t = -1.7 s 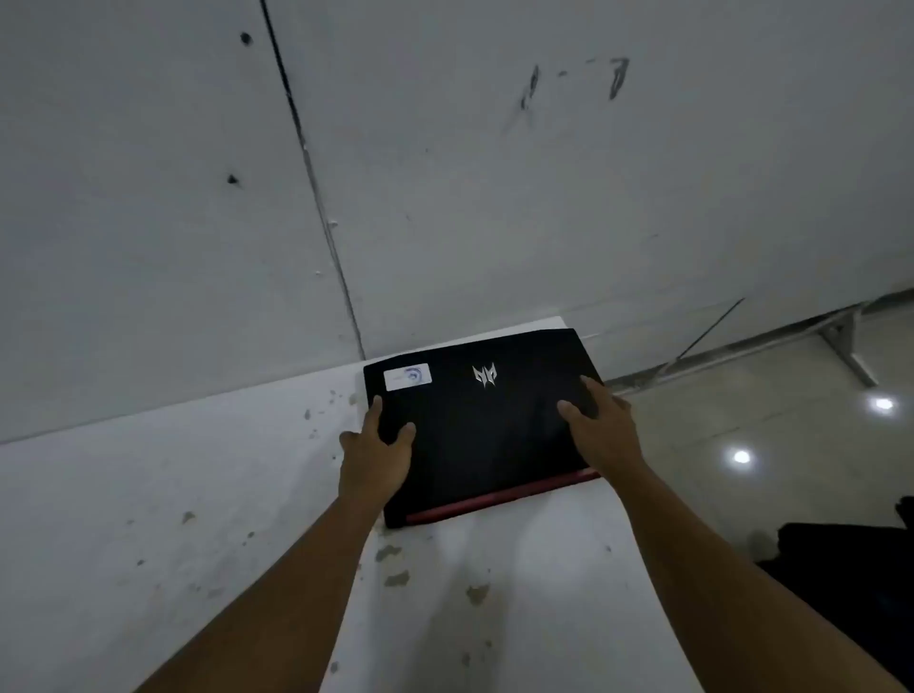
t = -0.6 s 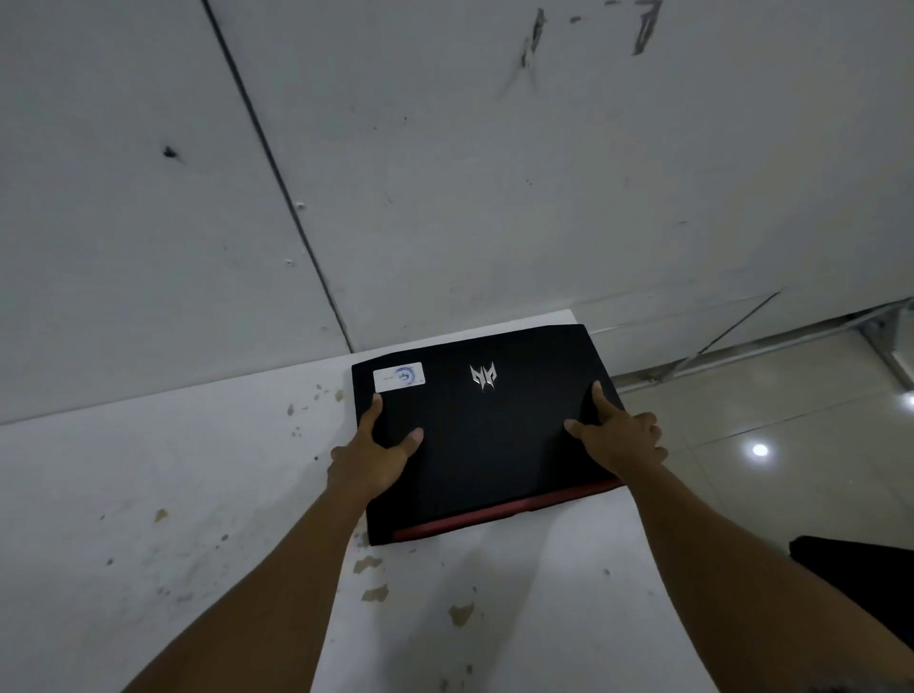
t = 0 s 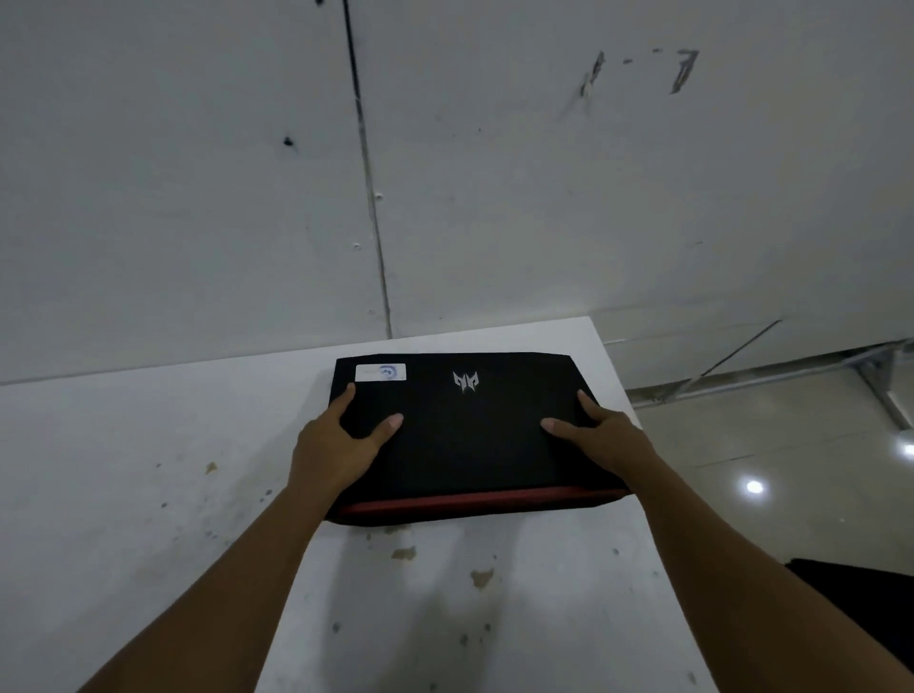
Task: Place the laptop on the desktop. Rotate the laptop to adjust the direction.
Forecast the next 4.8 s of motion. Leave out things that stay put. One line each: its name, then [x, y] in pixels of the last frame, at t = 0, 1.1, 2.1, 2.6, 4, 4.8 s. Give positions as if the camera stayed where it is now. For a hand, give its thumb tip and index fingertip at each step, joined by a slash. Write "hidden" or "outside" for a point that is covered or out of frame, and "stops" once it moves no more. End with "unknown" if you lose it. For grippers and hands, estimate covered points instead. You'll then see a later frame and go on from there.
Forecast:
black laptop with red trim: [471, 434] [188, 614] outside outside outside outside
left hand: [400, 412]/[349, 384] [60, 640]/outside outside outside outside outside
right hand: [545, 422]/[581, 394] [288, 583]/[367, 507] outside outside/[377, 677] outside/[386, 670] outside/[370, 675]

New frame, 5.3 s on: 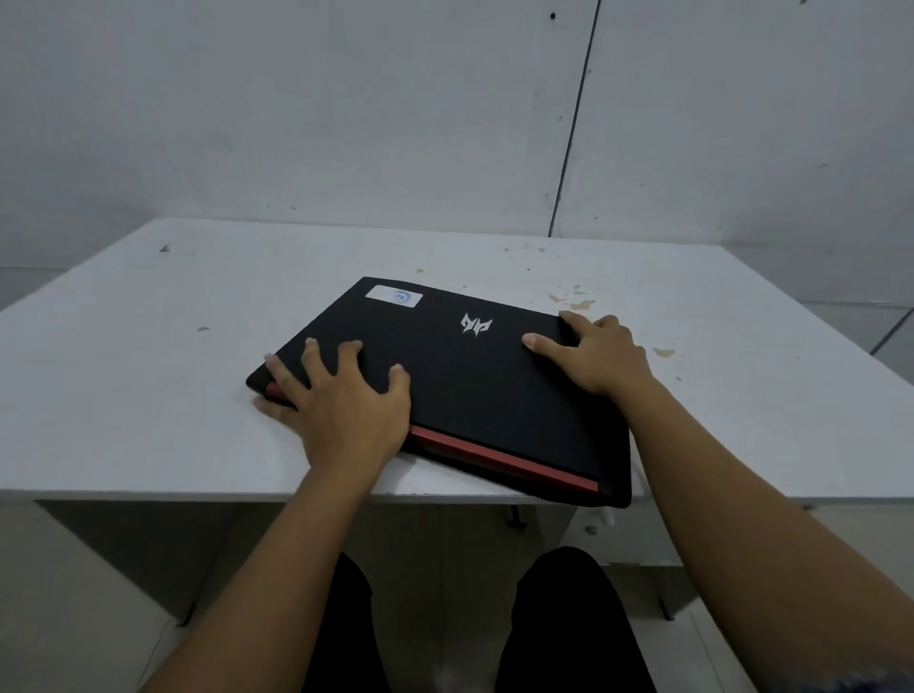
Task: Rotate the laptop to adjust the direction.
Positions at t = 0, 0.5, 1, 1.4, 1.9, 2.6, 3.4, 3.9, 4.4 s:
black laptop with red trim: [457, 383] [471, 375] [468, 369] [483, 362] [484, 359] [489, 356] [474, 363] [463, 365] [453, 361]
left hand: [397, 368]/[358, 347] [446, 353]/[393, 326] [613, 490]/[524, 377] [549, 495]/[513, 376] [599, 448]/[508, 376] [521, 464]/[479, 374] [457, 407]/[446, 371] [581, 478]/[510, 384] [535, 477]/[503, 391]
right hand: [528, 332]/[563, 316] [558, 339]/[592, 329] [572, 345]/[600, 326] [584, 357]/[620, 348] [578, 358]/[604, 343] [563, 380]/[607, 373] [562, 387]/[586, 435] [565, 400]/[569, 460] [557, 347]/[581, 335]

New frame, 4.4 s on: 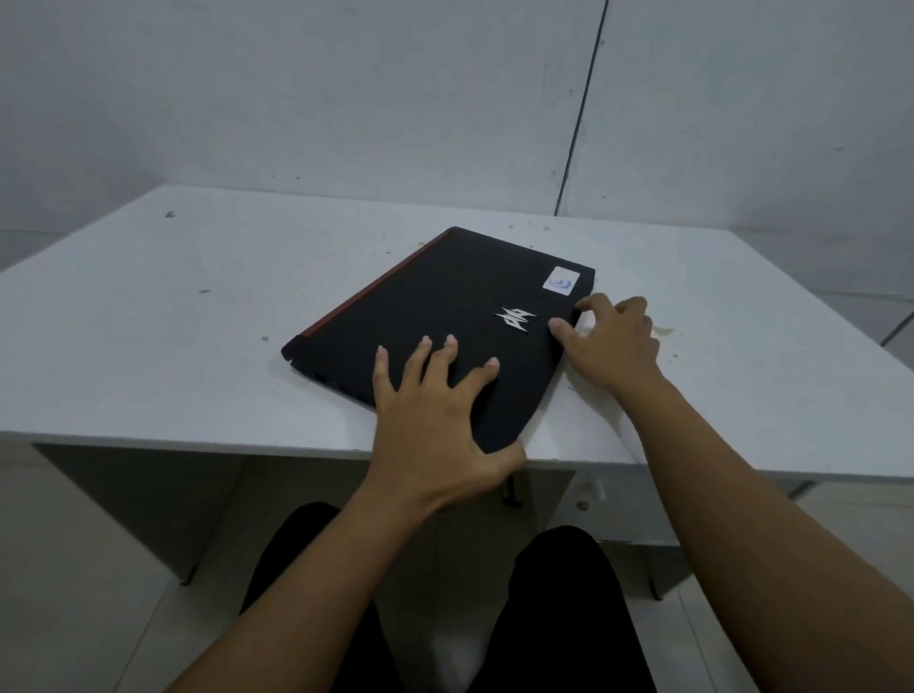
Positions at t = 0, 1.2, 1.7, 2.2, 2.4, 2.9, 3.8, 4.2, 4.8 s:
black laptop with red trim: [450, 329] [447, 316] [449, 317] [454, 324] [461, 335] [458, 337] [446, 348] [443, 358] [443, 364]
left hand: [524, 440]/[498, 358] [468, 426]/[443, 337] [485, 368]/[340, 296] [435, 355]/[380, 324] [383, 353]/[360, 326] [401, 341]/[327, 310] [367, 339]/[316, 311] [364, 360]/[306, 333] [350, 460]/[321, 354]
right hand: [555, 319]/[580, 310] [530, 278]/[560, 273] [525, 280]/[547, 267] [538, 291]/[564, 278] [547, 309]/[579, 298] [537, 304]/[572, 285] [559, 363]/[586, 344] [543, 387]/[580, 356] [536, 468]/[574, 369]

